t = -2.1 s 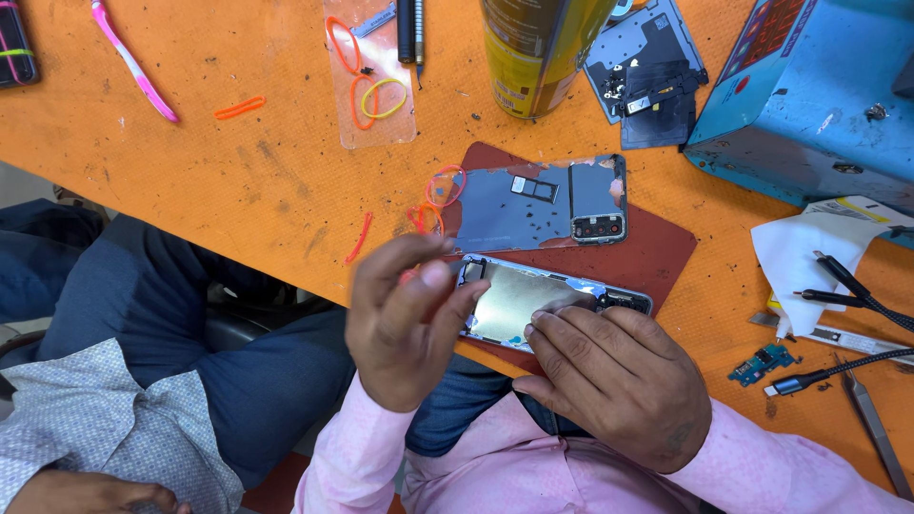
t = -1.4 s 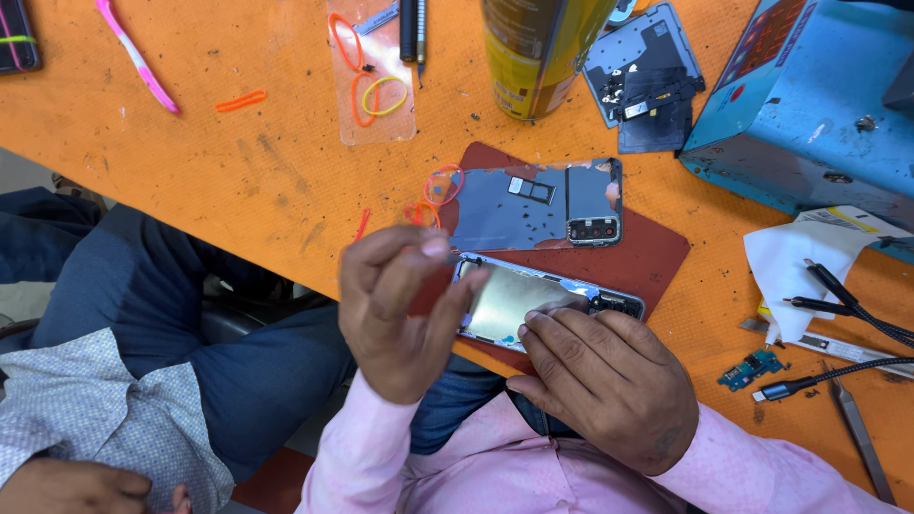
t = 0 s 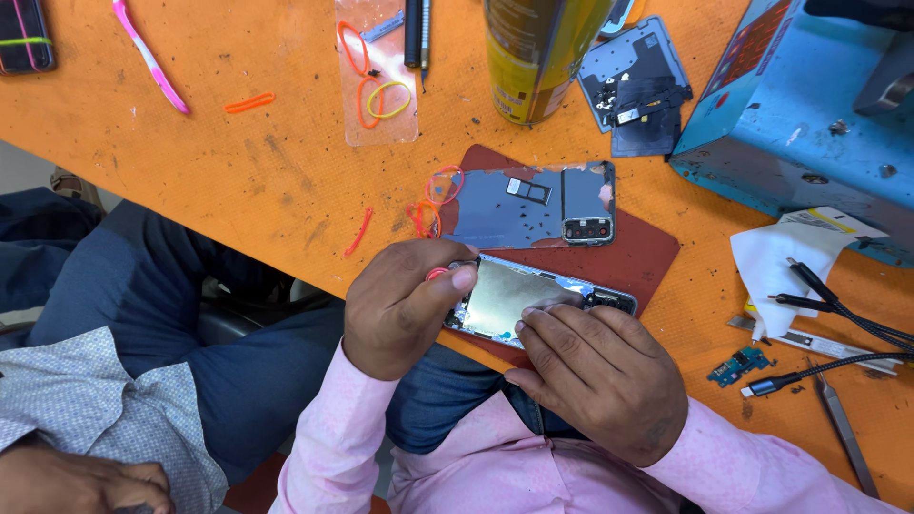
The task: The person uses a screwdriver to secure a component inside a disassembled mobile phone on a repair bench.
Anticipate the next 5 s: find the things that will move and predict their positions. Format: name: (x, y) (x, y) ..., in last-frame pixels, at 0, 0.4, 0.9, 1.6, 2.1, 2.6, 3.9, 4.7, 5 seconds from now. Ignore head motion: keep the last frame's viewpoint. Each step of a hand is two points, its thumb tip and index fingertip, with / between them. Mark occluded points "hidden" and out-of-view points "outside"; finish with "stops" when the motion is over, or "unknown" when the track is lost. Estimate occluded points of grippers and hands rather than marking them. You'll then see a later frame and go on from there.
grey precision screwdriver with red cap: (451, 270) (430, 209) (490, 215) (401, 246) (402, 247) (400, 249) (451, 256) (456, 254) (457, 252)
left hand: (456, 273)/(458, 264) (473, 233)/(380, 171) (518, 237)/(453, 162) (450, 259)/(340, 210) (451, 259)/(343, 213) (449, 260)/(341, 215) (465, 273)/(455, 252) (476, 267)/(464, 242) (475, 270)/(453, 241)

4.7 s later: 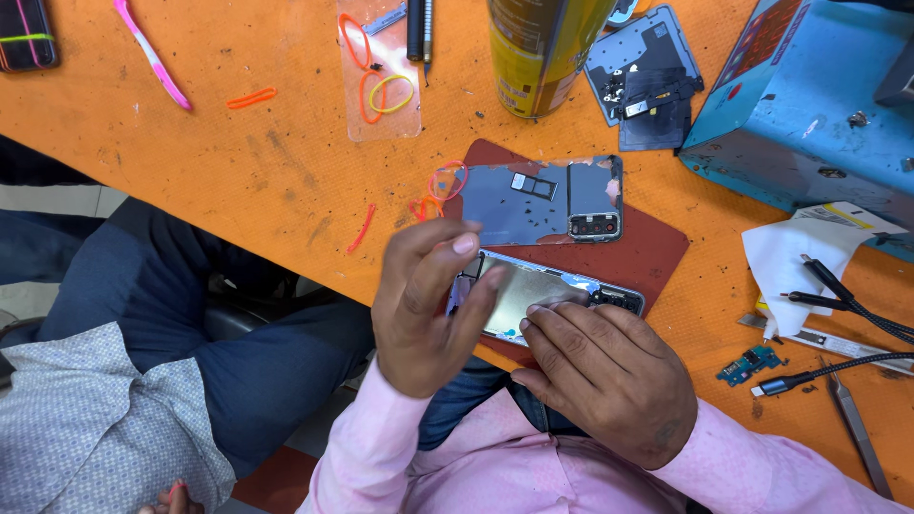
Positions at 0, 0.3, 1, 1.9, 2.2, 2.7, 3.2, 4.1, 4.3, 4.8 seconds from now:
grey precision screwdriver with red cap: (460, 251) (462, 249) (452, 245) (437, 234) (490, 204) (504, 195) (371, 298) (373, 318) (378, 329) (424, 351)
left hand: (480, 264)/(468, 239) (479, 268)/(457, 238) (479, 259)/(443, 229) (469, 255)/(416, 203) (520, 225)/(446, 163) (532, 217)/(467, 147) (419, 308)/(313, 266) (416, 323)/(314, 297) (424, 329)/(327, 318) (457, 352)/(439, 359)

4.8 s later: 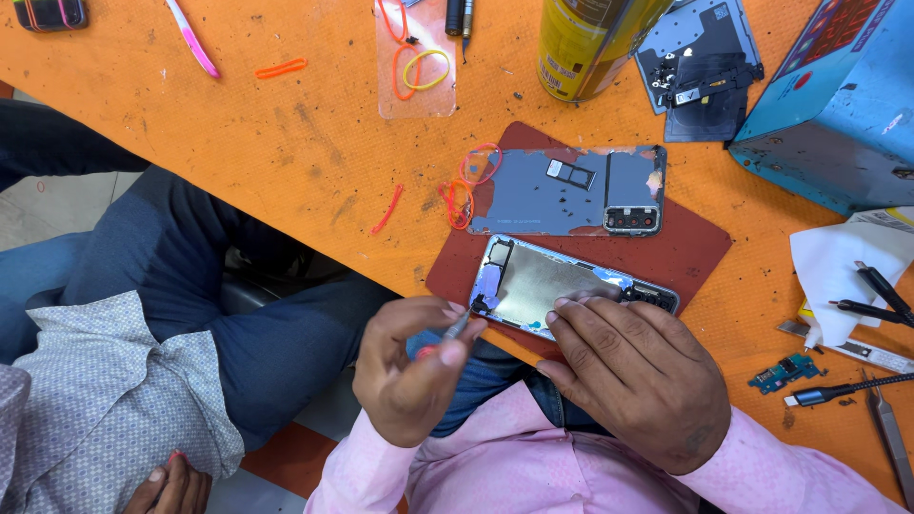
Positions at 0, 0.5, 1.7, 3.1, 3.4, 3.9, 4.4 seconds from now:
grey precision screwdriver with red cap: (448, 336) (449, 338) (435, 324) (430, 323) (440, 330) (416, 336) (434, 350)
left hand: (480, 339)/(466, 345) (468, 346)/(448, 343) (461, 323)/(430, 317) (460, 316)/(422, 312) (472, 322)/(442, 328) (466, 321)/(393, 329) (469, 320)/(414, 337)

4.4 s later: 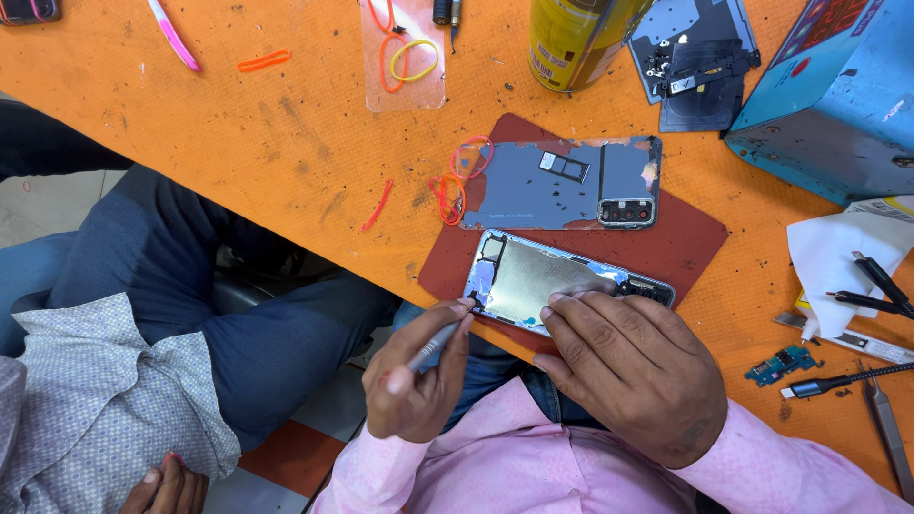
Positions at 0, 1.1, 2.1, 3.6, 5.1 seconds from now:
grey precision screwdriver with red cap: (428, 350) (419, 329) (411, 308) (380, 296) (415, 288)
left hand: (464, 319)/(407, 339) (463, 317)/(385, 319) (461, 313)/(370, 286) (440, 303)/(323, 269) (467, 295)/(359, 262)
right hand: (546, 360)/(552, 313) (548, 361)/(553, 313) (546, 361)/(551, 313) (484, 334)/(482, 305) (518, 350)/(487, 315)

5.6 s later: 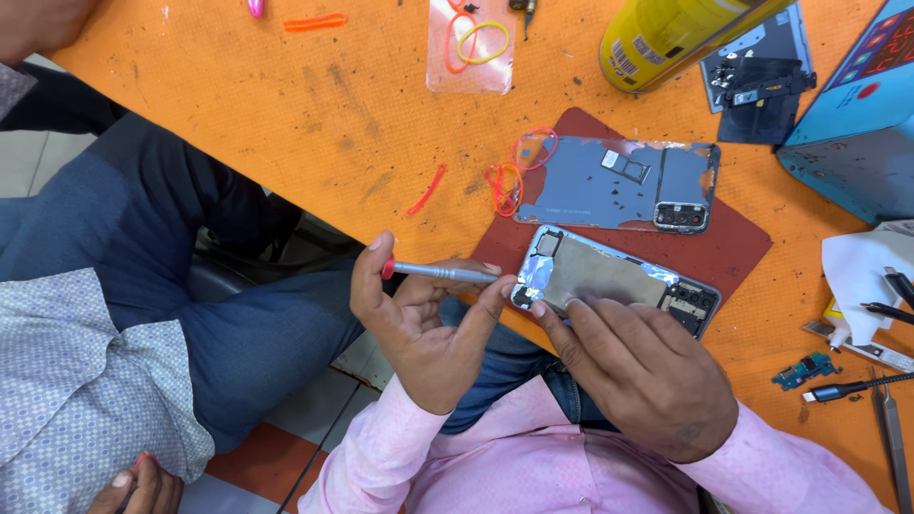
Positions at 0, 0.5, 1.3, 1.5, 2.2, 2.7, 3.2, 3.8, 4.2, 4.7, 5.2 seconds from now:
grey precision screwdriver with red cap: (446, 273) (524, 166) (603, 143) (604, 142) (461, 246) (462, 306) stops
left hand: (500, 287)/(392, 241) (558, 195)/(479, 123) (619, 174)/(593, 75) (621, 174)/(592, 82) (513, 258)/(405, 209) (500, 310)/(419, 281) (504, 309)/(426, 277) (503, 309)/(425, 275) (501, 309)/(422, 272) (505, 312)/(436, 283) (505, 310)/(429, 281)
right hand: (585, 363)/(549, 305) (545, 358)/(536, 311) (571, 354)/(549, 307) (572, 355)/(550, 306) (566, 351)/(553, 304) (560, 355)/(551, 306) (564, 353)/(551, 303) stops

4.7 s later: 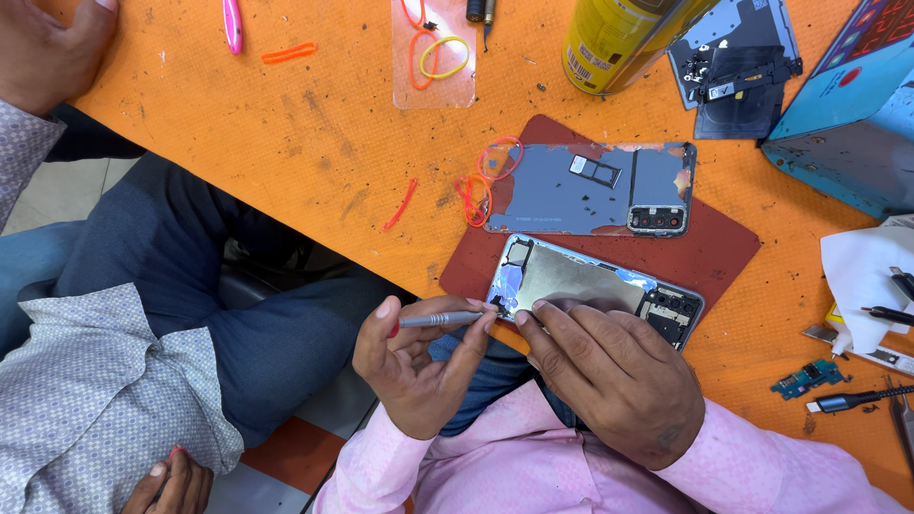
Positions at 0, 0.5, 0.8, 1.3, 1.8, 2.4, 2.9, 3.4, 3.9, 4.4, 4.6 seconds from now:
grey precision screwdriver with red cap: (440, 320) (434, 318) (439, 317) (476, 340) (470, 331) (493, 342) (489, 331) (480, 325) (483, 335) (481, 333) (473, 332)
left hand: (482, 321)/(394, 299) (481, 320)/(386, 299) (484, 320)/(391, 296) (497, 342)/(474, 342) (513, 336)/(489, 340) (513, 362)/(506, 359) (522, 335)/(502, 337) (506, 324)/(484, 324) (504, 342)/(497, 341) (500, 338)/(488, 337) (492, 342)/(482, 337)
right hand: (540, 363)/(525, 317) (548, 362)/(517, 313) (551, 364)/(521, 315) (554, 367)/(528, 318) (557, 372)/(536, 319) (553, 372)/(535, 322) (552, 371)/(537, 322) stops

